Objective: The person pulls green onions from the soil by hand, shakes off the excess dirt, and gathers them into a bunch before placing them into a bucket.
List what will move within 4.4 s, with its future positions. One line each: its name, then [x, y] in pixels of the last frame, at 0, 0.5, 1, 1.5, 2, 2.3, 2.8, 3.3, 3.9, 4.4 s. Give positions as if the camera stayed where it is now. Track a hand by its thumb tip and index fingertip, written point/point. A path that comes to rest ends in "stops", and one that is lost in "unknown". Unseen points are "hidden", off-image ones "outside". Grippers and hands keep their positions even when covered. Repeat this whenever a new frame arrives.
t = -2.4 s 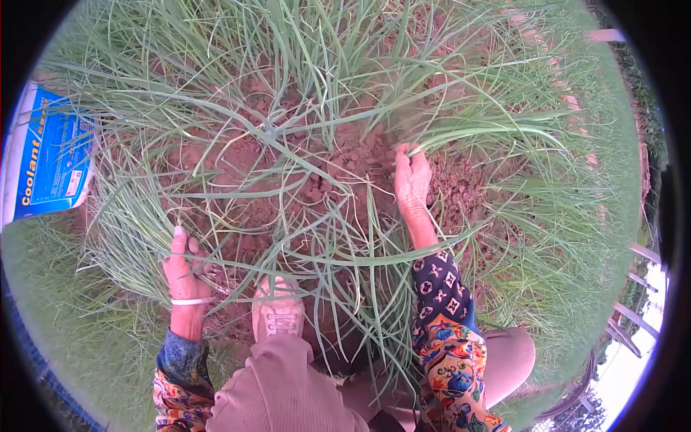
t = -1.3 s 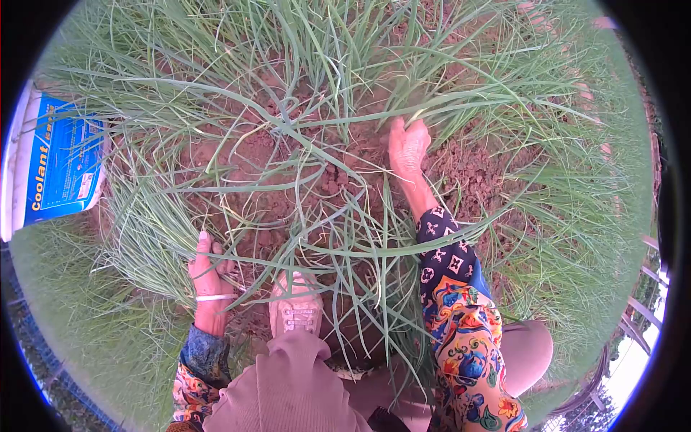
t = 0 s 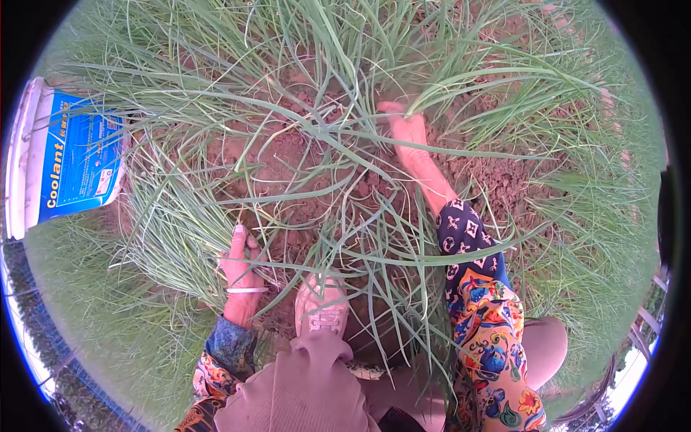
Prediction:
small bunch of green onions: [194, 257] [190, 251] [193, 246] [194, 252] [152, 233] [133, 233] [113, 261] [172, 256] [172, 250] [174, 247]
handful of green onions: [448, 89] [427, 52] [427, 62] [404, 46] outside hidden hidden hidden hidden hidden
handful of green onions: hidden hidden hidden hidden hidden hidden [407, 56] [400, 46] stops
left hand: [239, 227]/[245, 236] [239, 226]/[246, 238] [244, 228]/[246, 235] [243, 227]/[247, 235] [183, 238]/[199, 228] [164, 255]/[193, 210] [134, 251]/[138, 251] [206, 239]/[210, 241] stops
right hand: [388, 112]/[380, 106] [383, 88]/[392, 90] [381, 91]/[390, 85] [375, 79]/[382, 78] outside/[426, 7] [202, 265]/[220, 240] [407, 122]/[405, 115] [393, 87]/[400, 87] [388, 83]/[395, 84] [387, 82]/[392, 85]

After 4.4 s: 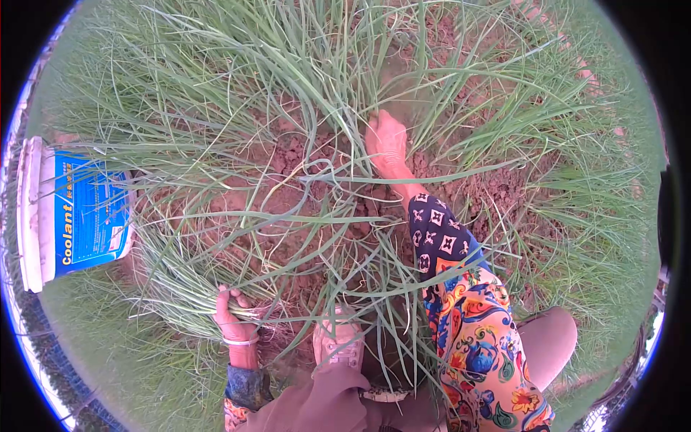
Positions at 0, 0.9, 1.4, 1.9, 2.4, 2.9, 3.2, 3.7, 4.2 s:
small bunch of green onions: [189, 300] [169, 315] [165, 358] [192, 324] hidden hidden hidden hidden hidden
large bundle of green onions: [192, 272] [192, 272] [192, 272] [191, 306] [194, 303] [190, 303] [200, 300] [207, 358] hidden
handful of green onions: [374, 81] outside [204, 296] hidden hidden hidden hidden hidden hidden
left hand: [222, 288]/[226, 291] [199, 319]/[200, 305] [201, 360]/[201, 354] [217, 330]/[224, 321] [239, 313]/[232, 299] [238, 320]/[238, 302] [231, 323]/[243, 306] [225, 368]/[247, 348] unknown
right hand: [370, 120]/[376, 121] [183, 105]/[185, 82] [232, 313]/[247, 300] [221, 288]/[246, 265] [225, 268]/[253, 263] [231, 315]/[260, 281] [236, 314]/[257, 307] [229, 366]/[255, 349] unknown

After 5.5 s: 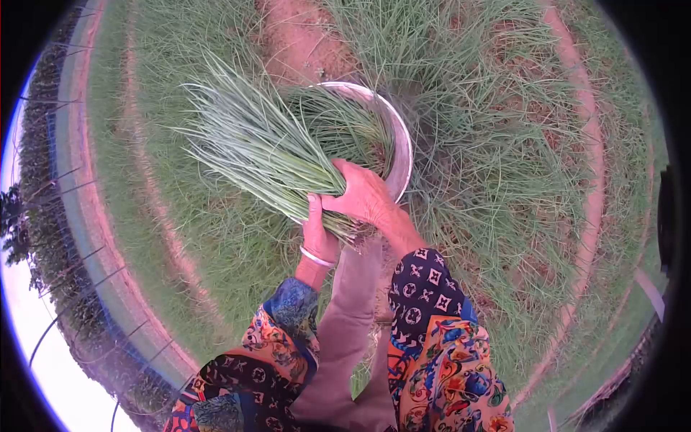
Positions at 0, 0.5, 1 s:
large bundle of green onions: [281, 162] [296, 164] [296, 161]
left hand: [313, 197]/[329, 185] [345, 178]/[348, 180] [344, 194]/[349, 147]
right hand: [326, 200]/[338, 166] [359, 203]/[368, 176] [355, 193]/[371, 173]

